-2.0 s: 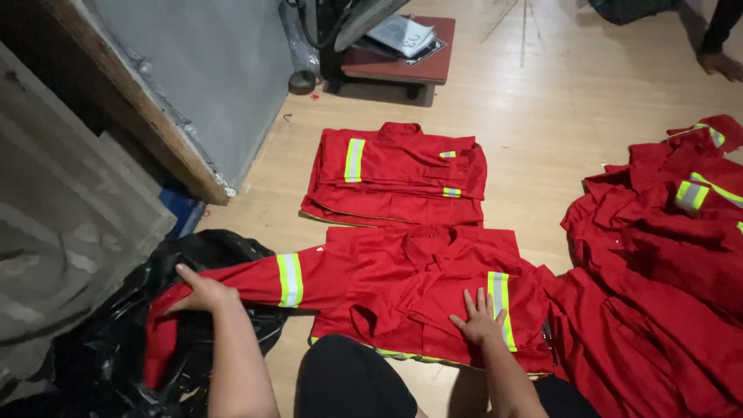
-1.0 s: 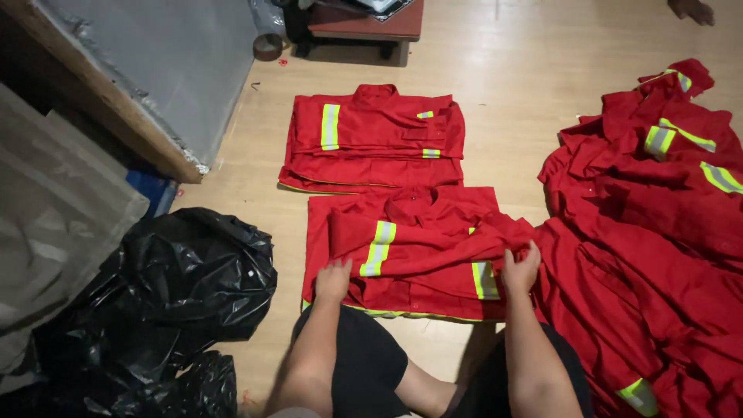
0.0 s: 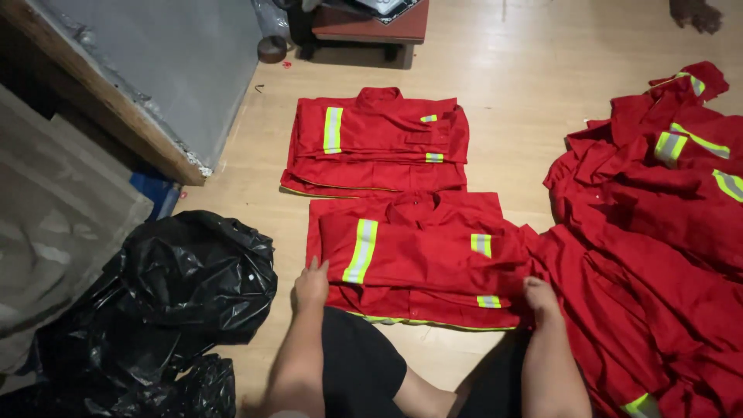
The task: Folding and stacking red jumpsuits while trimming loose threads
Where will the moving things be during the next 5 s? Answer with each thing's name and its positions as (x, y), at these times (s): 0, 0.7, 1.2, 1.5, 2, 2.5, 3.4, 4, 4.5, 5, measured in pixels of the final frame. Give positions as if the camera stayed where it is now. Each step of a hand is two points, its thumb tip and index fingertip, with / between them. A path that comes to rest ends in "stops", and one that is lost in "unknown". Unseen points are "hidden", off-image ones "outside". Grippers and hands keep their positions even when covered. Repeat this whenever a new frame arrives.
left hand: (320, 275)/(329, 262) (314, 270)/(317, 270) (306, 274)/(306, 279) (342, 225)/(346, 215) (336, 214)/(332, 217) (379, 260)/(367, 239) (342, 257)/(341, 256) (375, 283)/(372, 283) (367, 258)/(358, 272) (332, 268)/(330, 271)
right hand: (522, 291)/(519, 283) (500, 246)/(500, 241) (508, 258)/(512, 250) (490, 245)/(492, 248) (501, 231)/(505, 242) (454, 254)/(465, 240) (500, 246)/(504, 250) (464, 287)/(459, 259) (478, 234)/(466, 218) (463, 294)/(461, 266)

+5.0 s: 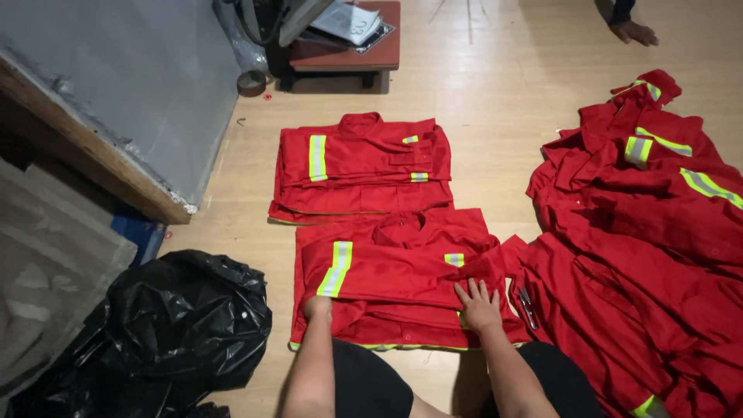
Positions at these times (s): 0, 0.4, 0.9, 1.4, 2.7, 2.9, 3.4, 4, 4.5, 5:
left hand: (326, 297)/(325, 301) (315, 290)/(312, 292) (334, 326)/(324, 313) (328, 322)/(321, 293) (311, 300)/(314, 301) (312, 303)/(314, 307) (381, 273)/(371, 254) (373, 286)/(343, 262) (338, 280)/(312, 275) (322, 283)/(298, 288)
right hand: (461, 312)/(456, 284) (463, 312)/(458, 283) (466, 314)/(459, 281) (464, 314)/(457, 284) (476, 273)/(478, 276) (491, 297)/(498, 300) (428, 274)/(429, 260) (447, 286)/(470, 263) (453, 286)/(472, 264) (487, 284)/(507, 276)

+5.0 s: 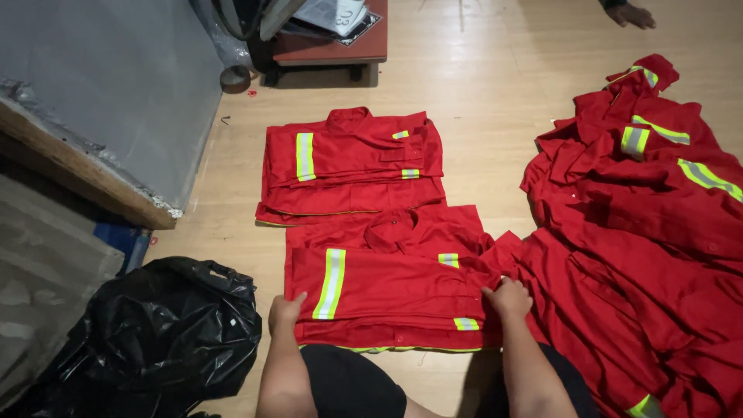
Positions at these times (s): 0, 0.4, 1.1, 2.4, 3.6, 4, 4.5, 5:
red jumpsuit with reflective stripes: (391, 281) (388, 281) (392, 281) (360, 162) stops
black thread snips: (520, 307) (520, 307) (520, 307) (520, 307) (484, 304) (516, 323) (533, 337) (533, 337)
left hand: (312, 291)/(288, 296) (307, 302)/(293, 302) (308, 280)/(300, 269) (341, 272)/(325, 268) (394, 322)/(387, 315) (394, 319)/(386, 311) (397, 323)/(388, 312) (400, 333)/(393, 320)
right hand: (481, 289)/(501, 279) (472, 286)/(493, 267) (470, 277)/(472, 259) (488, 271)/(497, 272) (495, 316)/(494, 312) (535, 320)/(535, 317) (565, 312)/(574, 308) (668, 319)/(677, 309)

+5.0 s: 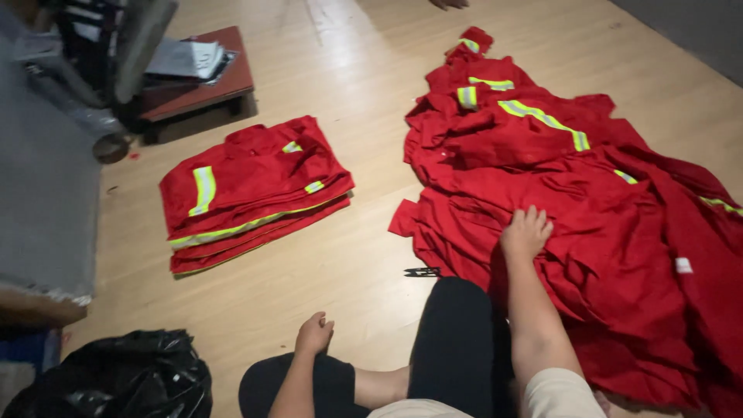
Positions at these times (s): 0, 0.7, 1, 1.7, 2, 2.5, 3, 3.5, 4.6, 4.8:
red jumpsuit with white emblem: (586, 255) (591, 277) (559, 277) (550, 271) (543, 269) (542, 266) (537, 267) (423, 258) (314, 305) (309, 305)
left hand: (332, 321)/(325, 313) (437, 289)/(437, 287) (427, 280)/(430, 281) (362, 262)/(360, 258) (362, 261)/(358, 257) (442, 279)/(431, 254) (447, 280)/(450, 280) (324, 269)/(327, 263) (303, 318)/(292, 304) (300, 316)/(297, 313)
right hand: (515, 223)/(519, 213) (469, 278)/(470, 283) (430, 278)/(429, 276) (559, 274)/(557, 264) (535, 293)/(536, 280) (537, 288)/(537, 287) (536, 279)/(535, 282) (415, 258)/(415, 259) (406, 271)/(413, 275) (406, 270)/(412, 274)

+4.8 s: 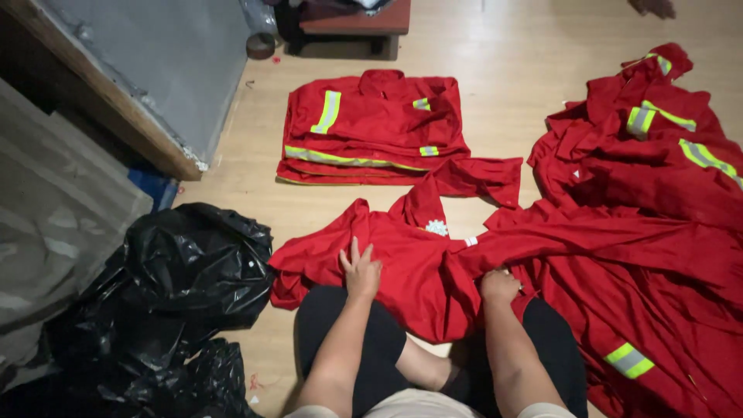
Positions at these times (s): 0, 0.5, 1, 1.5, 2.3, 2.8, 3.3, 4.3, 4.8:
black thread snips: (509, 284) (491, 278) (445, 281) (393, 284) (387, 277) (382, 278) (382, 279) (400, 270) (390, 276)
left hand: (382, 267)/(380, 263) (379, 261)/(376, 265) (376, 267)/(375, 269) (375, 270)/(373, 271) (366, 266)/(366, 267) (365, 267)/(368, 269) (362, 265)/(366, 268) (380, 273)/(378, 268) (373, 268)/(373, 265)
right hand: (495, 273)/(496, 279) (500, 269)/(505, 269) (441, 293)/(437, 283) (394, 294)/(395, 275) (391, 289)/(392, 276) (387, 289)/(387, 274) (386, 289)/(387, 275) (400, 277)/(403, 265) (393, 287)/(396, 273)

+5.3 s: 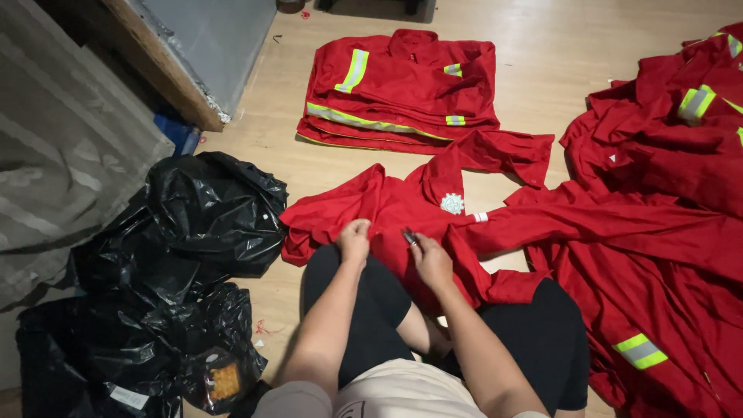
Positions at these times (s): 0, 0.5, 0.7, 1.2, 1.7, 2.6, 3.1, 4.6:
red jumpsuit with white emblem: (418, 229) (419, 230) (417, 231) (423, 233) (421, 233) (425, 234) (411, 237) (440, 218)
black thread snips: (410, 238) (442, 228) (450, 228) (427, 264) (454, 237) (448, 243) (437, 240) (514, 231)
left hand: (367, 221)/(368, 220) (390, 230)/(388, 228) (364, 218)/(366, 218) (401, 238)/(400, 239) (405, 240)/(403, 238) (411, 250)/(409, 247) (281, 249)/(282, 241) (382, 236)/(383, 230)
right hand: (412, 245)/(415, 234) (446, 232)/(445, 226) (455, 231)/(454, 226) (411, 282)/(427, 268) (440, 255)/(452, 249) (425, 256)/(436, 254) (423, 248)/(428, 248) (506, 221)/(503, 229)

